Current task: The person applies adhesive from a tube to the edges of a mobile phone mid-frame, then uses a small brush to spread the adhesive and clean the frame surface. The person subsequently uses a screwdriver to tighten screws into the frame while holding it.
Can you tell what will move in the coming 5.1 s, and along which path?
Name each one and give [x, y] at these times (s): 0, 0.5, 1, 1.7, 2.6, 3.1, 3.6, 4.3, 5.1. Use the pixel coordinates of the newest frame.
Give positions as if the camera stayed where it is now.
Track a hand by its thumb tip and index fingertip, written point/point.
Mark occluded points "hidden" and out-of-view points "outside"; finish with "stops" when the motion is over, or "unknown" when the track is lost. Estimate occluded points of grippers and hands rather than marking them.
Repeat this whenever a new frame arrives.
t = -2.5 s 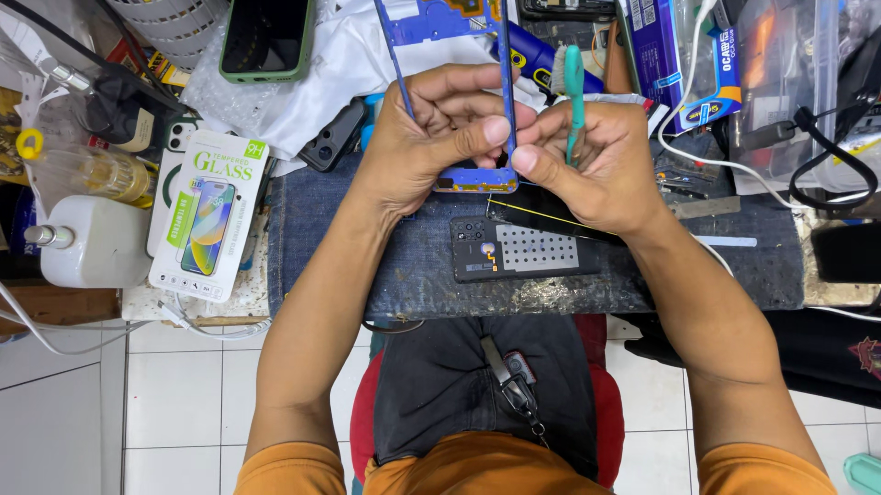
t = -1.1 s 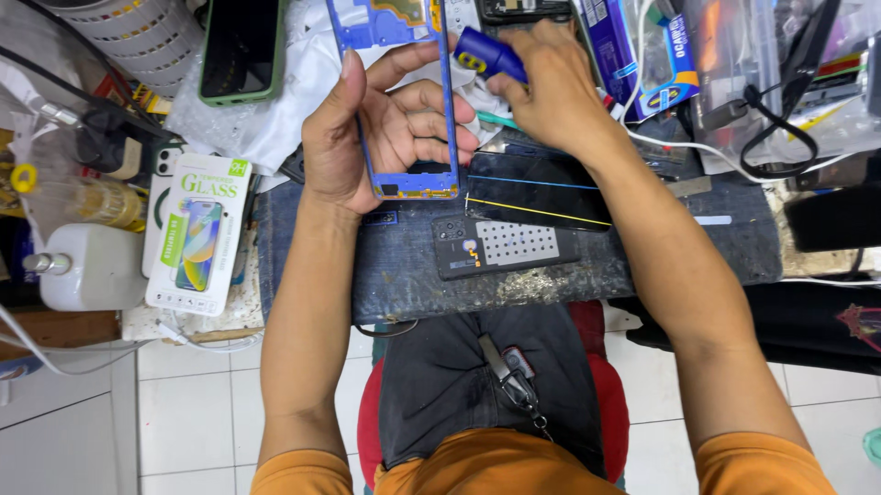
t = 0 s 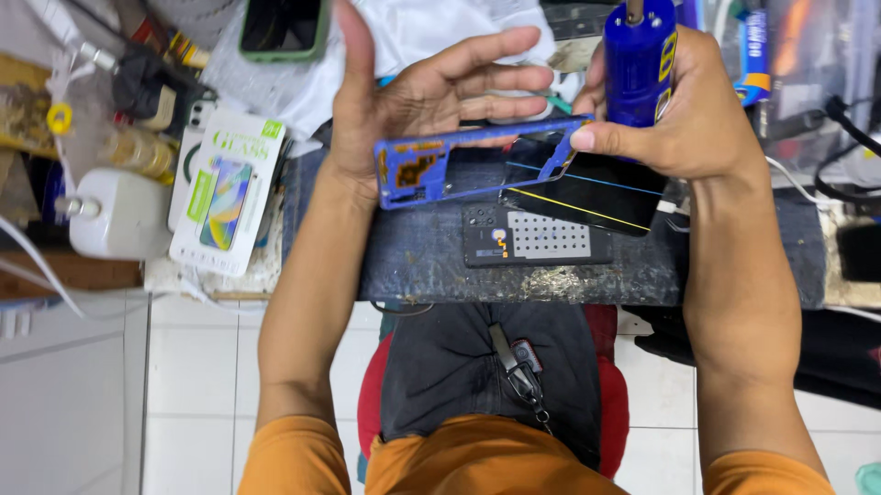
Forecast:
blue phone mid-frame: [479, 161] [423, 286] [403, 320] [407, 330] [415, 326] [421, 321] [474, 314] [503, 305] [503, 304]
blue electric screwdriver: [639, 66] [535, 202] [520, 379] [499, 375] [505, 392] [507, 378] [550, 389] [576, 386] [554, 387]
left hand: [324, 34]/[521, 48] [402, 308]/[403, 278] [391, 340]/[389, 312] [396, 348]/[395, 321] [402, 343]/[403, 314] [405, 337]/[406, 310] [455, 316]/[460, 298] [482, 304]/[481, 303] [484, 304]/[482, 305]
right hand: [572, 142]/[593, 91] [526, 253]/[527, 192] [511, 383]/[506, 344] [487, 377]/[487, 339] [496, 397]/[493, 353] [496, 380]/[495, 344] [539, 392]/[539, 356] [562, 385]/[568, 353] [541, 388]/[543, 358]

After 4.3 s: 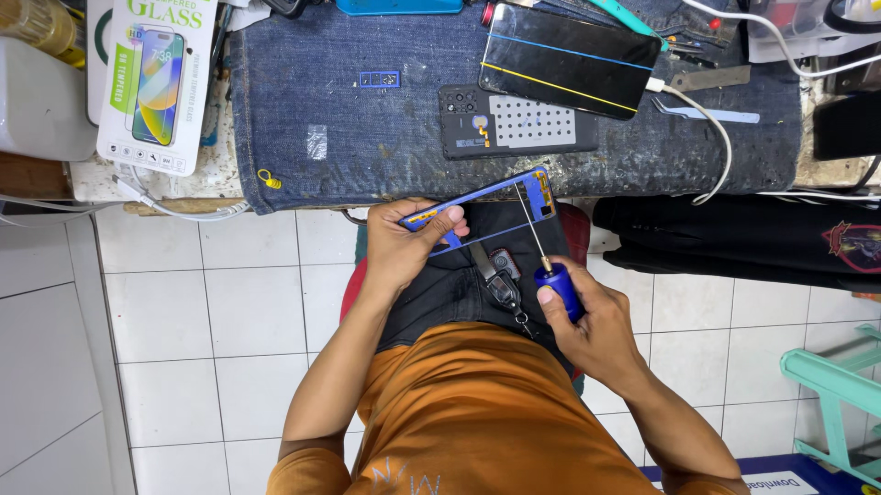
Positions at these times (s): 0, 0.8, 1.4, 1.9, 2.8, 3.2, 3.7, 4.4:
blue electric screwdriver: [557, 289] [536, 292] [536, 288] [524, 289] [520, 281] [514, 281] [526, 295] [524, 296]
right hand: [542, 292]/[549, 261] [521, 297]/[523, 268] [521, 292]/[525, 262] [507, 294]/[510, 262] [502, 284]/[508, 252] [497, 285]/[504, 252] [510, 300]/[512, 269] [507, 299]/[511, 269]

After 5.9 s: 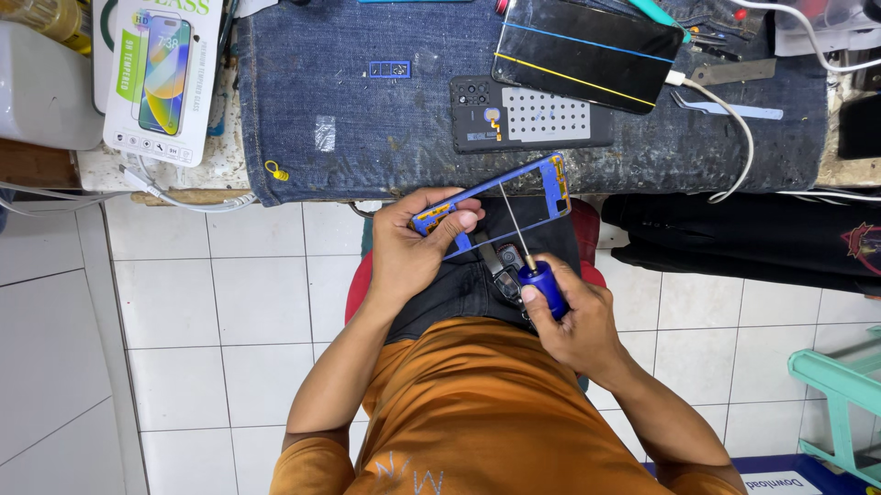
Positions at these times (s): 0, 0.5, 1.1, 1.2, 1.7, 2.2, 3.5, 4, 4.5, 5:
blue phone mid-frame: [493, 208] [489, 207] [484, 204] [484, 204] [486, 202] [483, 208] [474, 215] stops
blue electric screwdriver: [542, 287] [541, 297] [559, 277] [558, 279] [544, 296] [579, 282] [577, 224] [591, 220] [587, 219] [604, 240]
left hand: [472, 216]/[469, 194] [465, 209]/[464, 201] [445, 209]/[455, 197] [447, 207]/[455, 196] [451, 208]/[456, 196] [446, 212]/[454, 199] [439, 214]/[447, 203] stops
right hand: [525, 288]/[530, 257] [524, 299]/[530, 268] [544, 276]/[549, 247] [543, 280]/[548, 252] [529, 299]/[525, 271] [557, 292]/[568, 250] [565, 245]/[568, 191] [580, 243]/[582, 187] [577, 241]/[577, 188] [585, 253]/[588, 203]

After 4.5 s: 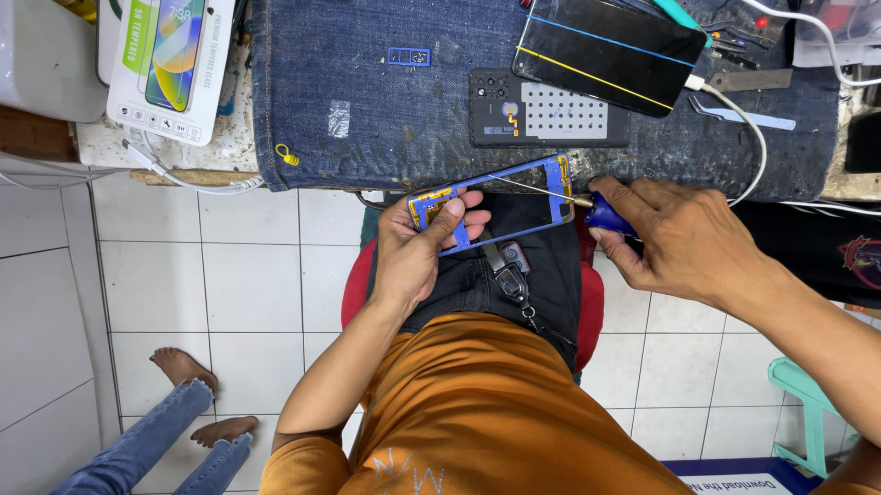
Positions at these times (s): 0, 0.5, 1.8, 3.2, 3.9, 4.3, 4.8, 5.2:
blue electric screwdriver: [610, 214] [628, 236] [635, 261] [614, 265] [588, 269] [581, 267] [551, 269] [559, 264]
right hand: [598, 236]/[600, 181] [607, 250]/[613, 198] [603, 262]/[618, 223] [592, 271]/[600, 236] [567, 275]/[574, 238] [561, 272]/[563, 239] [531, 274]/[536, 239] [540, 264]/[545, 233]

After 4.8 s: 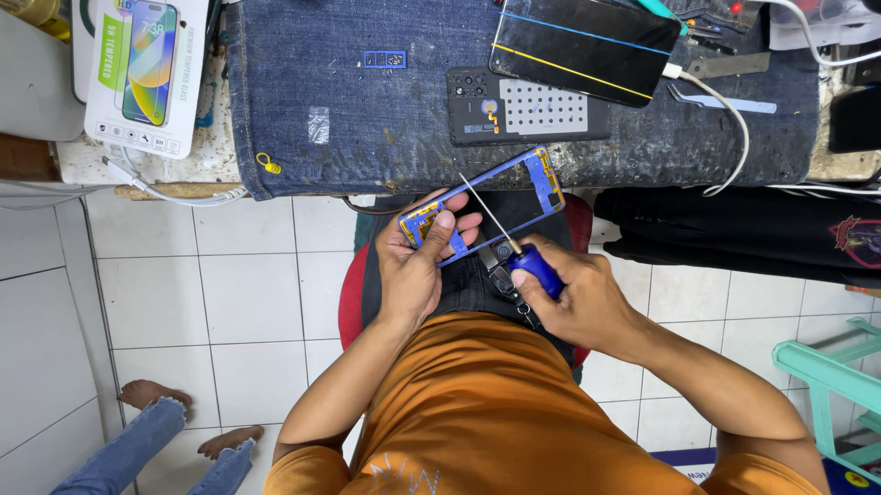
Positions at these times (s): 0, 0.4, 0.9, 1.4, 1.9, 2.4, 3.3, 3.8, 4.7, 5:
blue phone mid-frame: [483, 208] [481, 208] [481, 210] [481, 212] [484, 210] [474, 223] [434, 232] stops
blue electric screwdriver: [535, 271] [543, 266] [529, 273] [515, 289] [545, 291] [584, 274] [534, 303] [519, 281] [525, 276] [537, 264]
left hand: [446, 214]/[447, 191] [444, 216]/[447, 192] [446, 217]/[447, 193] [448, 221]/[453, 199] [451, 228]/[456, 196] [430, 216]/[414, 177] [414, 195]/[463, 145] [435, 170]/[488, 158] [434, 171]/[489, 164] [436, 172]/[491, 165]
right hand: [517, 277]/[519, 243] [525, 267]/[528, 236] [511, 276]/[513, 246] [500, 297]/[500, 261] [530, 301]/[529, 265] [553, 269]/[579, 240] [514, 316]/[519, 264] [502, 296]/[507, 255] [506, 290]/[512, 246] [516, 274]/[525, 237]

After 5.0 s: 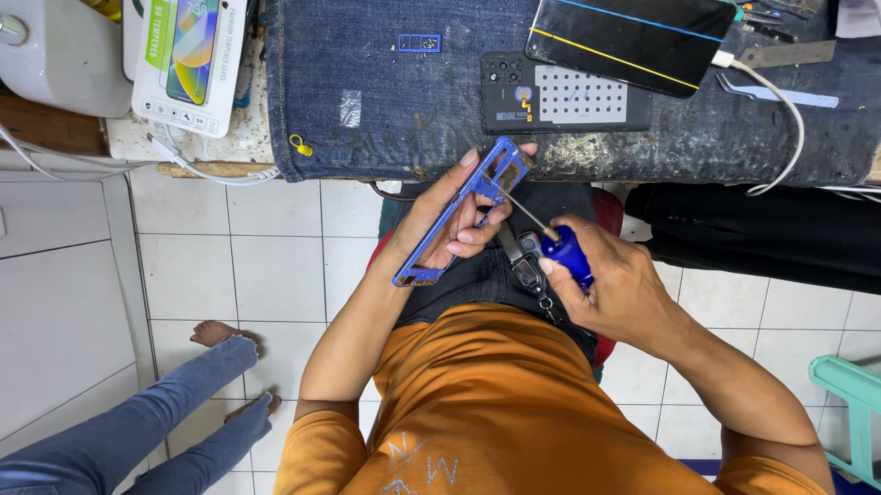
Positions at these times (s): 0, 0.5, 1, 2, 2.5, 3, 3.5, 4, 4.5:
blue electric screwdriver: [567, 254] [571, 252] [582, 259] [575, 259] [560, 266] [550, 274] [549, 273] [549, 272] [528, 291]
right hand: [544, 263]/[557, 226] [548, 262]/[562, 224] [558, 271]/[570, 232] [550, 271]/[563, 229] [537, 278]/[548, 234] [530, 287]/[538, 243] [529, 284]/[539, 241] [529, 284]/[539, 240] [508, 303]/[513, 264]

